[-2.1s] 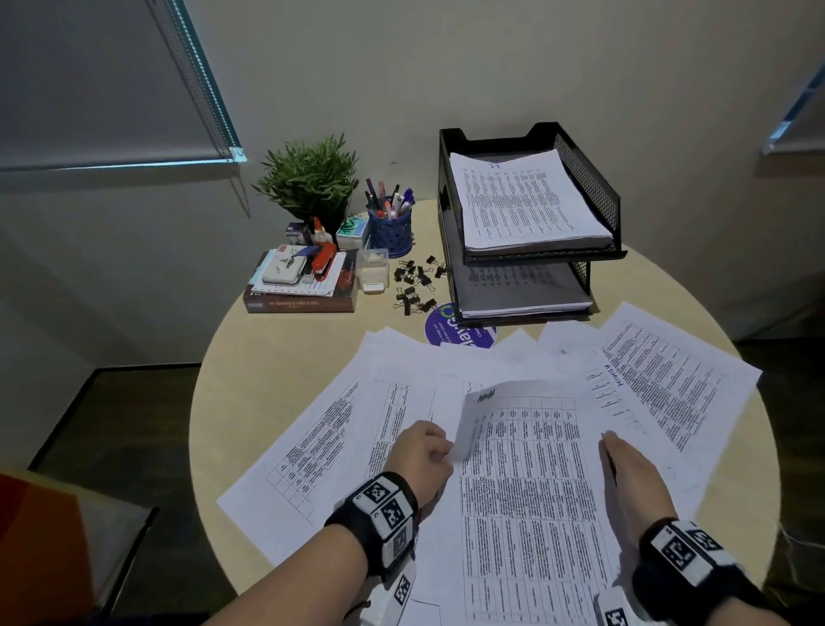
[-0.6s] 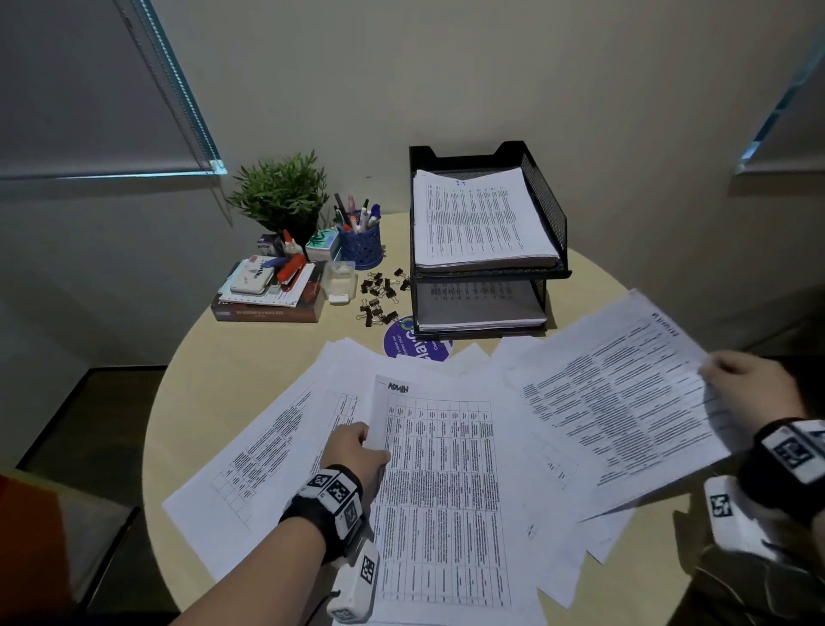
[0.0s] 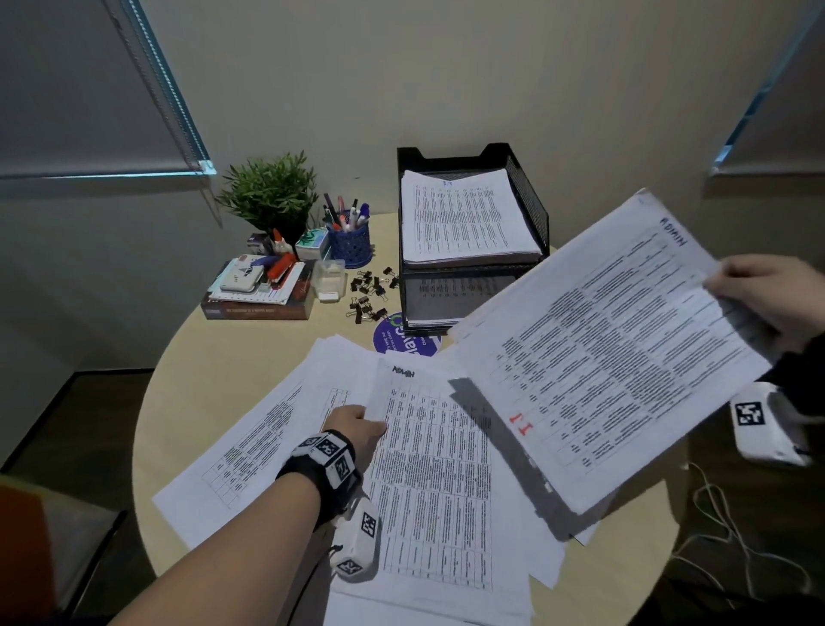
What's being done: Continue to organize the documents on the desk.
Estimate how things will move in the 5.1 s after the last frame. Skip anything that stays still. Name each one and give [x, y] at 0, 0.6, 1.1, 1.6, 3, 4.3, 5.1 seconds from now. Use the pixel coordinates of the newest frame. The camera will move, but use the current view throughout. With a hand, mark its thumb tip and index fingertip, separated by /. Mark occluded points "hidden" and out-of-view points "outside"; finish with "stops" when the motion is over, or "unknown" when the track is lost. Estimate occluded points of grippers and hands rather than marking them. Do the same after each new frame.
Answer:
stack of printed sheets marked ADMIN: [432, 484] [403, 406] [347, 399] [336, 396] [331, 397] [423, 423] [401, 368]
printed sheet with red I.T mark: [612, 348] [469, 473] [427, 472] [414, 459] [412, 452] [442, 299] hidden
printed sheet with bold ADMIN heading: hidden hidden hidden hidden [620, 437] [422, 427] hidden
left hand: [383, 425]/[380, 427] [419, 430]/[382, 418] [365, 441]/[357, 432] [352, 440]/[346, 429] [349, 435]/[337, 429] [360, 406]/[360, 383] [364, 334]/[349, 304]
right hand: [697, 286]/[706, 297] [521, 390]/[518, 396] [541, 429]/[547, 418] [563, 444]/[572, 438] [681, 341]/[698, 366] [472, 396]/[472, 381] [430, 337]/[447, 317]

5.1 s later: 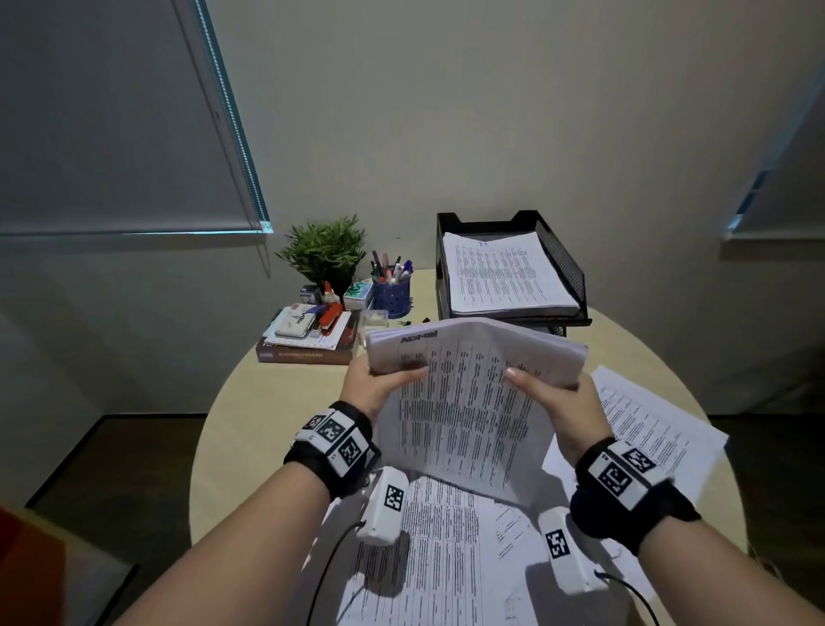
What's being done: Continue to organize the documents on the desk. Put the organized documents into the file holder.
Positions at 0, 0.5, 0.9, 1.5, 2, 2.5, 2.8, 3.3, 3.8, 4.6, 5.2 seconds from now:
stack of printed sheets marked ADMIN: [467, 407] [469, 388] [467, 397] [503, 309] [509, 259] [507, 269] stops
stack of unlabeled printed table sheets: [432, 555] [432, 555] [432, 555] [432, 555] [432, 555] [432, 555] [432, 555] [432, 555] [424, 536] [466, 531] [447, 517]
small bunch of printed table sheets: hidden hidden hidden hidden hidden hidden hidden [537, 484] [524, 497] [547, 475] [545, 500]
left hand: [434, 373]/[418, 347] [432, 385]/[421, 360] [437, 450]/[420, 439] [443, 374]/[446, 357] [471, 290]/[464, 285] [470, 300]/[451, 288] [450, 378]/[438, 368] [469, 517]/[431, 479] [474, 526]/[443, 485] [403, 515]/[382, 513] [370, 501]/[365, 491]
right hand: [504, 375]/[512, 359] [509, 387]/[511, 367] [493, 453]/[499, 455] [546, 364]/[541, 347] [566, 300]/[558, 290] [553, 299]/[576, 288] [544, 364]/[557, 356] [553, 524]/[567, 497] [563, 520]/[566, 523] [572, 497]/[577, 504] [563, 513]/[586, 529]

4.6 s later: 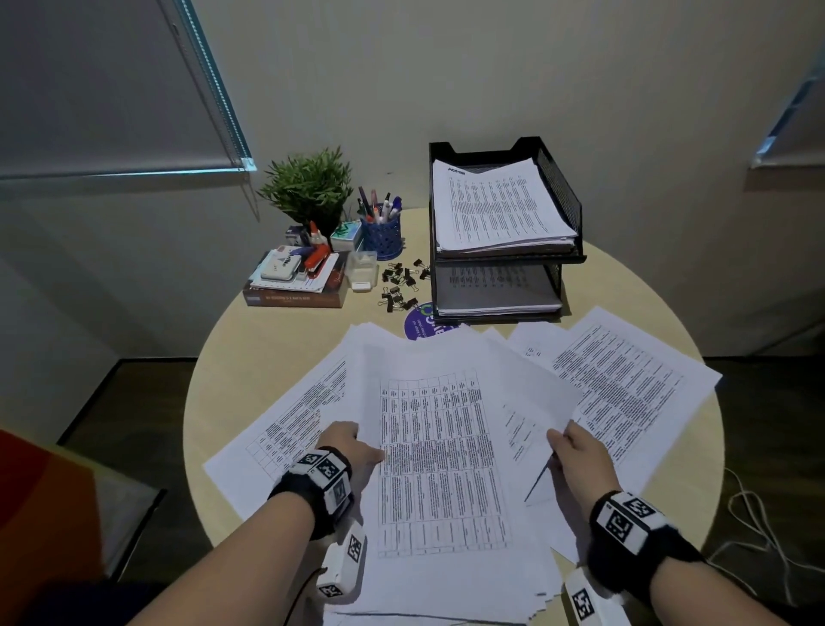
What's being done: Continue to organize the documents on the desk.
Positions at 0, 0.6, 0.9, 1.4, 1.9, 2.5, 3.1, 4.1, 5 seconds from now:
stack of unlabeled printed table sheets: [438, 465] [420, 453] [433, 447] [391, 435] [392, 437] [397, 452] [471, 459] [437, 451] [415, 441]
small bunch of printed table sheets: [526, 413] [522, 436] [535, 436] [527, 442] [537, 415] [558, 383] [488, 453] hidden hidden
left hand: [384, 450]/[365, 448] [351, 437]/[347, 427] [371, 431]/[355, 413] [323, 416]/[315, 417] [325, 423]/[320, 415] [336, 423]/[333, 412] [353, 435]/[354, 394] [366, 440]/[351, 404] [337, 427]/[335, 391]
right hand: [550, 433]/[553, 440] [539, 449]/[559, 463] [581, 432]/[574, 424] [616, 414]/[608, 411] [593, 405]/[595, 390] [632, 362]/[623, 347] [570, 437]/[591, 392] [533, 440]/[542, 424] [695, 341]/[682, 342]

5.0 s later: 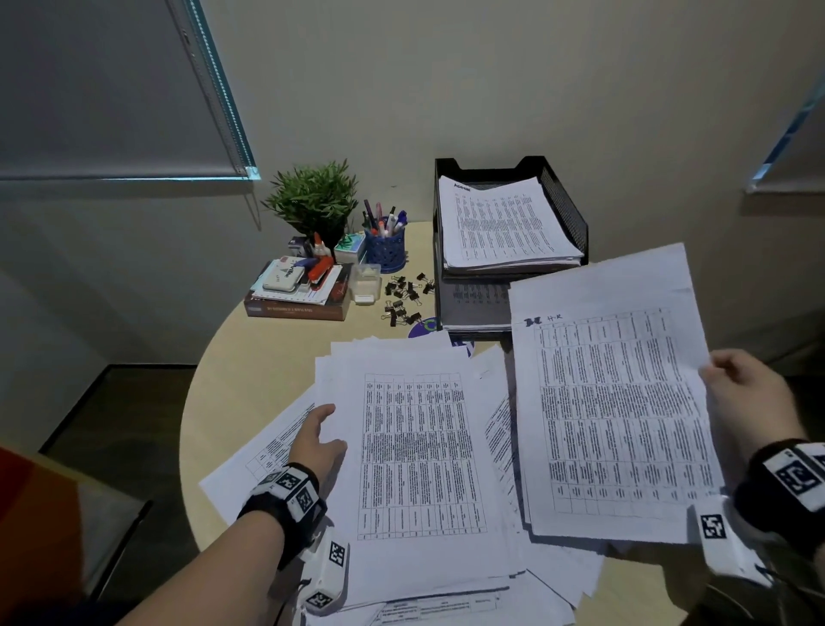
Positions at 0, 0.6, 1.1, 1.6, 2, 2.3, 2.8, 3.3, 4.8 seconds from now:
stack of unlabeled printed table sheets: [416, 458] [388, 415] [391, 403] [392, 406] [387, 461] [378, 430] [354, 353] [422, 347] [465, 339]
printed sheet marked H.R.: [616, 407] [478, 482] [458, 504] [465, 490] [510, 476] [503, 472] [505, 479] [497, 550] [497, 550]
left hand: [340, 445]/[338, 407] [396, 451]/[376, 439] [391, 470]/[383, 456] [404, 458]/[378, 449] [348, 452]/[343, 438] [313, 418]/[311, 409] [276, 343]/[280, 327] [359, 348]/[360, 325] [426, 322]/[410, 288]
right hand: [704, 366]/[692, 367] [545, 464]/[554, 427] [505, 439]/[532, 398] [539, 428]/[540, 432] [592, 413]/[593, 409] [522, 452]/[525, 416] [486, 416]/[502, 393] [461, 349]/[458, 335] [585, 218]/[555, 278]

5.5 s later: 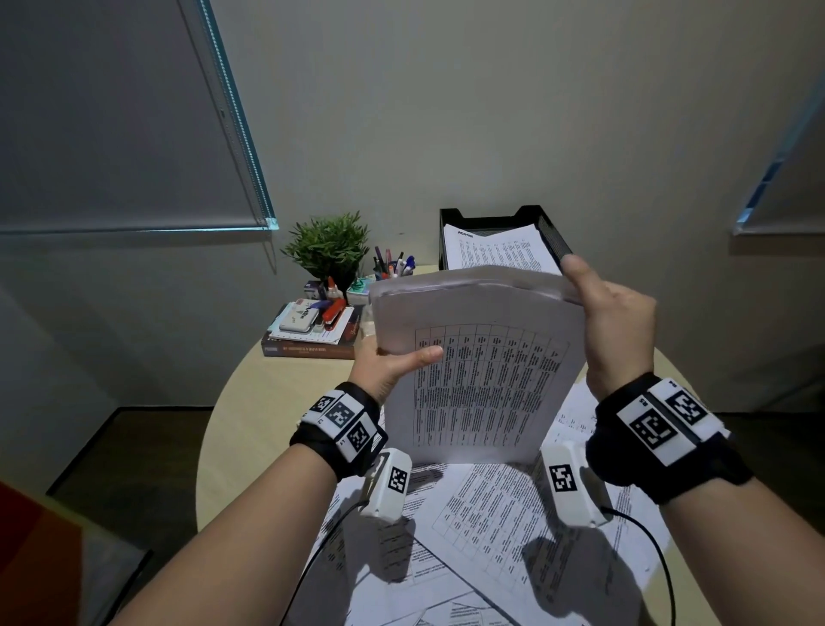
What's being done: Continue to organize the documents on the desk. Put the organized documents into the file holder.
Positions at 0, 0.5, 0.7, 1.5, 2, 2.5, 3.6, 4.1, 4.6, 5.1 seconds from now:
stack of unlabeled printed table sheets: [477, 370] [475, 375] [472, 373] [482, 372] [486, 416] [510, 423] [508, 349] stops
printed sheet marked H.R.: [516, 536] [516, 536] [516, 536] [516, 536] [516, 536] [516, 536] [516, 536] [516, 536] [518, 487] [515, 505]
printed table sheet: [585, 412] [585, 412] [585, 412] [585, 412] [585, 412] [585, 412] [585, 412] [585, 412] [585, 412] [564, 412]
left hand: [445, 352]/[425, 322] [432, 350]/[409, 323] [443, 359]/[408, 333] [444, 419]/[425, 412] [454, 467]/[429, 451] [454, 500]/[469, 483] [464, 359]/[456, 364] [425, 441]/[416, 439] [379, 505]/[348, 482] [402, 478]/[377, 441]
right hand: [568, 255]/[556, 296] [516, 358]/[529, 332] [496, 379]/[510, 351] [502, 416]/[524, 430] [526, 448]/[536, 447] [531, 440]/[561, 444] [551, 359]/[554, 358] [555, 427]/[565, 427] [553, 513]/[623, 492] [612, 549]/[614, 542]

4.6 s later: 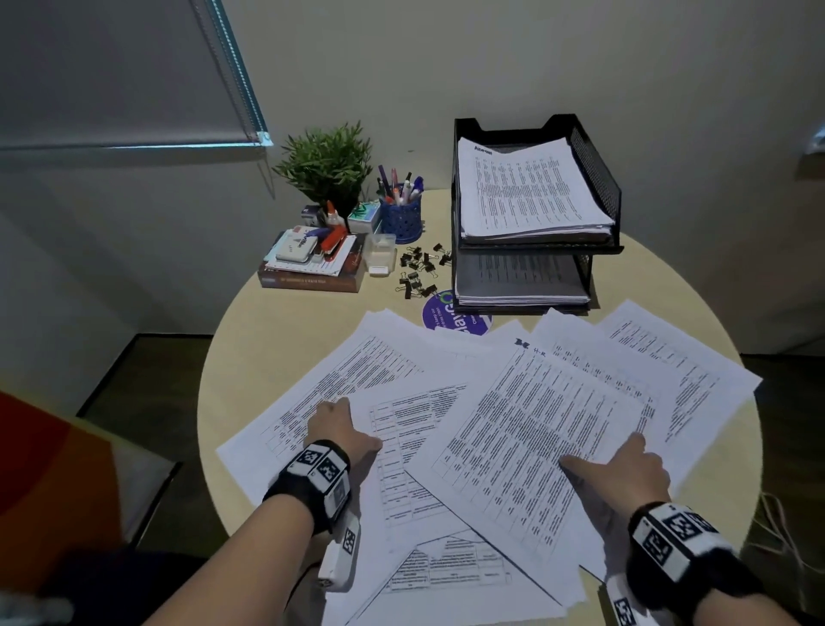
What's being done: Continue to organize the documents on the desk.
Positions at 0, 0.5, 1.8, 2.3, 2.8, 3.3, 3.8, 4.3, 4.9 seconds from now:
printed sheet marked H.R.: [522, 458] [537, 469] [570, 461] [505, 478] [528, 480] [522, 481] [522, 465] [532, 456] [532, 456]
printed table sheet: [412, 445] [426, 447] [428, 411] [396, 439] [397, 408] [398, 382] [388, 353] [322, 331] [279, 321]
printed table sheet: [612, 368] [605, 358] [585, 339] [483, 355] [469, 356] [466, 363] [432, 385] [388, 390] [355, 374]
left hand: [378, 440]/[348, 417] [402, 416]/[378, 377] [379, 410]/[370, 408] [414, 430]/[386, 433] [385, 427]/[382, 418] [397, 427]/[351, 404] [387, 428]/[373, 424] [327, 413]/[308, 420] [293, 410]/[276, 412]
right hand: [557, 456]/[635, 438] [616, 493]/[619, 487] [647, 447]/[646, 446] [559, 453]/[582, 455] [588, 443]/[602, 447] [576, 451]/[588, 451] [582, 435]/[593, 436] [609, 407]/[601, 388] [640, 392]/[643, 398]

